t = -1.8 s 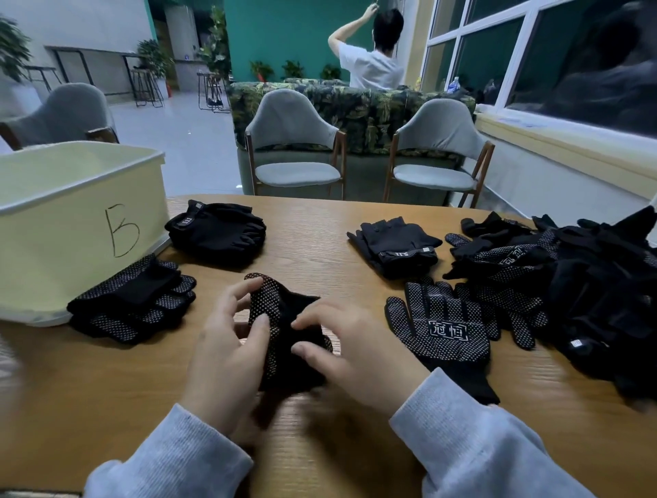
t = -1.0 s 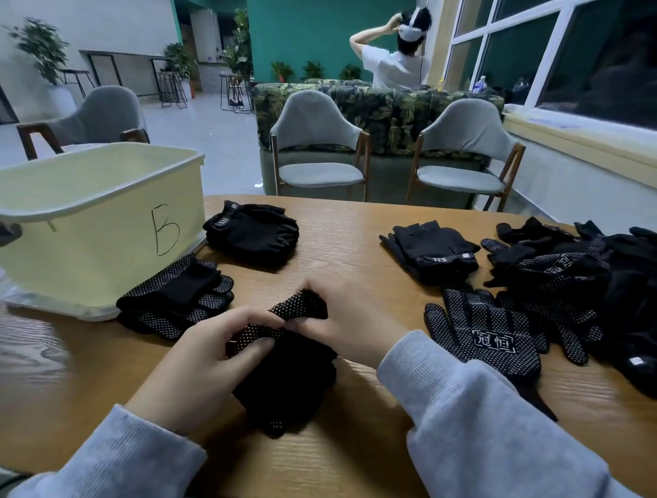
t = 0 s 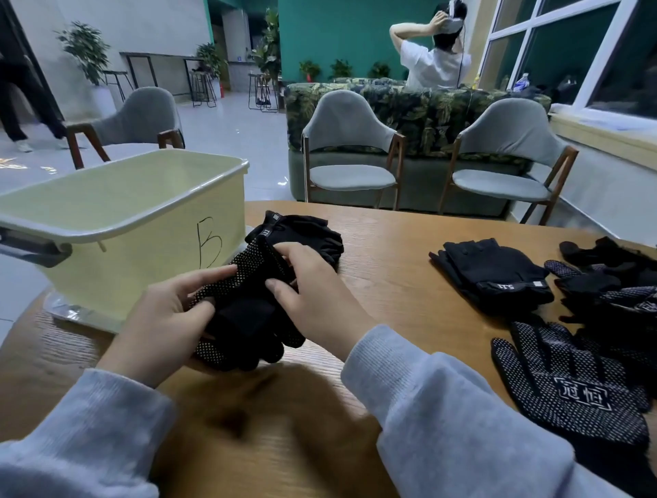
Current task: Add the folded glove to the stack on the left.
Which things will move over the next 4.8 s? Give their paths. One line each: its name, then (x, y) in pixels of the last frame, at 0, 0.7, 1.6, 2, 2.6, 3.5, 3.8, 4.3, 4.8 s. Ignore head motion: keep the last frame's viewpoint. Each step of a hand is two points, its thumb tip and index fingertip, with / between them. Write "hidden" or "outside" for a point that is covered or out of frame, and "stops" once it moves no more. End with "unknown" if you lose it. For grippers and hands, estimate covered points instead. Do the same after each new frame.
folded pair of black dotted gloves: (249, 301) (237, 303) (211, 299) stops
black knit glove, plain back showing: hidden hidden hidden hidden hidden (651, 323) (645, 321) outside (575, 340)
left hand: (208, 297)/(242, 269) (228, 291)/(228, 277) (299, 318)/(287, 274) (396, 337)/(371, 272) (461, 354)/(426, 295) (469, 360)/(467, 312) (469, 362)/(474, 318) (505, 379)/(512, 333) (486, 361)/(500, 307)
right hand: (267, 276)/(266, 244) (243, 292)/(238, 267) (315, 335)/(316, 286) (425, 345)/(436, 281) (573, 328)/(563, 313) (623, 333)/(627, 303) (619, 331)/(624, 317) (615, 321)/(628, 305) (524, 354)/(541, 340)

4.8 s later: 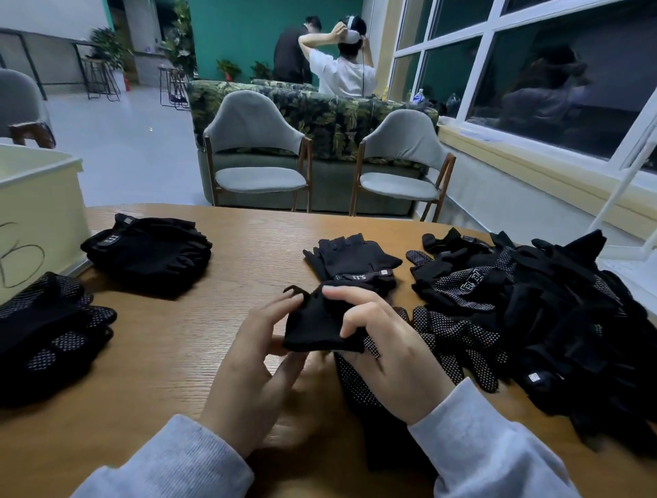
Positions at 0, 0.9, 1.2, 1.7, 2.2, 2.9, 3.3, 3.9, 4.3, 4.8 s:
black knit glove, plain back showing: (320, 320) (291, 314) (281, 352) (278, 386) (289, 399) stops
black dotted glove with white logo: (368, 392) (368, 392) (368, 392) (368, 392) (368, 392) (397, 390) (403, 386) (401, 383) (358, 361) (293, 303)
left hand: (308, 350)/(307, 296) (271, 337)/(280, 328) (248, 385)/(269, 375) (259, 444)/(271, 415) (273, 448)/(261, 444) (301, 431)/(317, 411) (373, 403)/(392, 380) (350, 387)/(377, 378) (322, 402)/(325, 394) (258, 354)/(261, 346)
right hand: (344, 338)/(343, 324) (332, 326)/(321, 321) (324, 363)/(310, 359) (336, 391)/(327, 377) (368, 446)/(367, 408) (390, 401)/(385, 398) (395, 391)/(393, 387) (415, 381)/(409, 365) (378, 367)/(378, 356) (317, 321)/(319, 312)

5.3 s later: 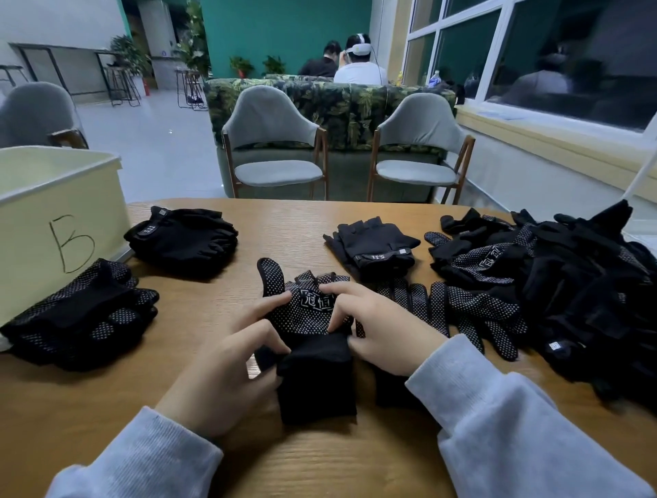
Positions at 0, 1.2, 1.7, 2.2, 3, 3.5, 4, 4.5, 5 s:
black dotted glove with white logo: (311, 320) (315, 347) (314, 345) (316, 346) (316, 346) (316, 346) (323, 350) (316, 346) (312, 351)
left hand: (281, 365)/(287, 358) (295, 414)/(302, 401) (298, 409)/(303, 386) (293, 295)/(299, 274) (301, 291)/(320, 289) (298, 288)/(305, 270) (323, 327)/(336, 301) (288, 332)/(293, 315) (259, 339)/(266, 336)
right hand: (349, 331)/(332, 329) (351, 381)/(330, 388) (354, 362)/(325, 370) (327, 288)/(311, 281) (323, 287)/(310, 281) (330, 291)/(322, 270) (324, 292)/(314, 278) (331, 303)/(319, 286) (321, 406)/(319, 386)

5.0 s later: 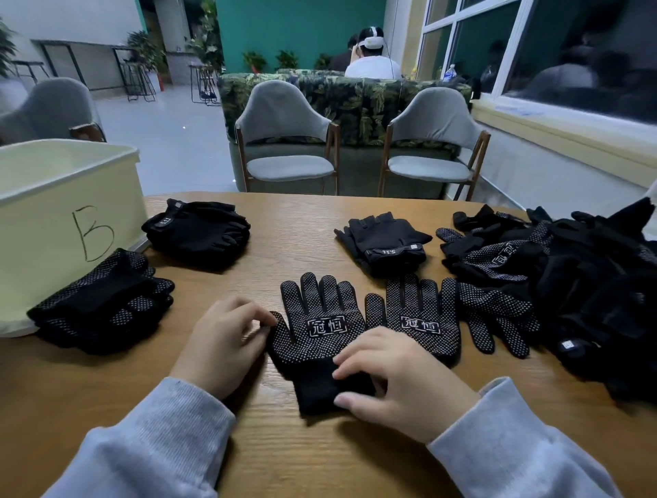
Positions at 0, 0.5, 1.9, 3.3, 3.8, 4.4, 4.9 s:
black dotted glove with white logo: (322, 341) (325, 340) (315, 316) (309, 309) (279, 296) (278, 311) (243, 346)
left hand: (270, 329)/(277, 327) (324, 417)/(326, 385) (303, 351)/(312, 320) (290, 345)/(300, 307) (277, 314)/(254, 278) (254, 308)/(249, 287) (199, 338)/(221, 346)
right hand: (331, 395)/(329, 377) (358, 405)/(336, 379) (331, 334)/(325, 293) (331, 327)/(321, 323) (300, 329)/(294, 309) (296, 332)/(288, 300) (228, 332)/(231, 251)

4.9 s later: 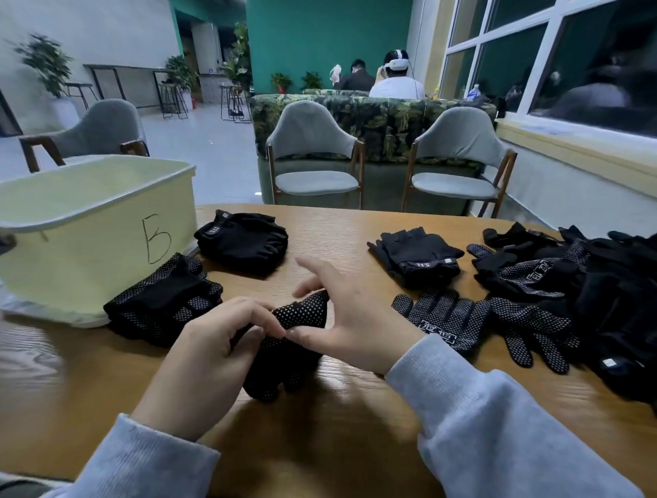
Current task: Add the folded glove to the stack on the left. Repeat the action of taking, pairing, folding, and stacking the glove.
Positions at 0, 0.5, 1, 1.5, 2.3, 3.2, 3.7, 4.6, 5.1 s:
black dotted glove with white logo: (287, 347) (254, 344) (197, 287) (180, 287) (163, 288) stops
black dotted glove with white logo: (443, 329) (443, 329) (443, 329) (443, 329) (443, 329) (437, 328) (459, 345) stops
black knit glove with dotted palm: hidden hidden hidden hidden hidden hidden hidden (522, 262) (506, 263)
left hand: (264, 333)/(286, 340) (223, 336)/(251, 306) (158, 271)/(179, 246) (140, 273)/(158, 254) (217, 270)/(220, 245) (412, 355)/(405, 336) (440, 389)/(440, 354) (426, 352)/(437, 331) (421, 345)/(428, 330)
right hand: (286, 330)/(288, 258) (250, 302)/(247, 280) (194, 266)/(196, 233) (180, 268)/(182, 250) (249, 283)/(250, 250) (393, 354)/(389, 321) (486, 312)/(482, 294) (487, 285)/(479, 279) (492, 267)/(506, 250)

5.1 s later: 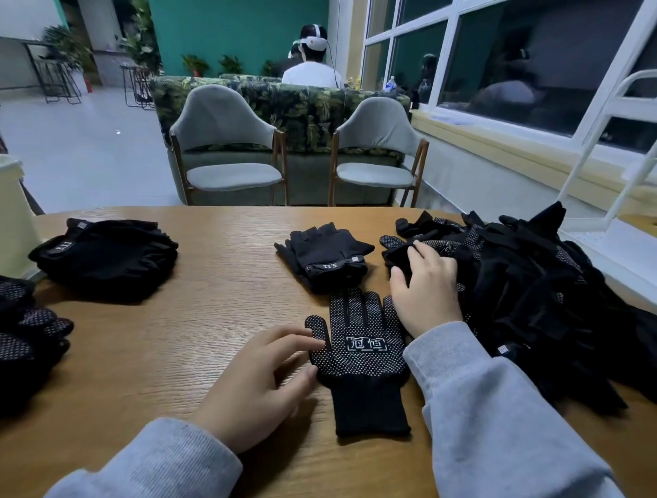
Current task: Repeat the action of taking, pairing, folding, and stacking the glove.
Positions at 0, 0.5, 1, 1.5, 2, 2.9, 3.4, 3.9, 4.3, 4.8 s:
black knit glove with dotted palm: (411, 257) (384, 256) (298, 330) (257, 327) (255, 342) (263, 372) stops
left hand: (317, 368)/(329, 345) (307, 358)/(325, 331) (291, 335)/(291, 321) (225, 340)/(221, 296) (242, 357)/(221, 303) (244, 350)/(255, 343) (268, 336)/(275, 302) (285, 424)/(299, 372) (278, 470)/(301, 407) (292, 432)/(303, 381)
right hand: (396, 262)/(409, 243) (401, 249)/(391, 238) (313, 309)/(297, 304) (296, 329)/(288, 322) (295, 343)/(282, 328) (308, 349)/(286, 354) (284, 345)/(275, 323) (330, 348)/(334, 350) (349, 417)/(341, 387) (351, 375)/(352, 377)

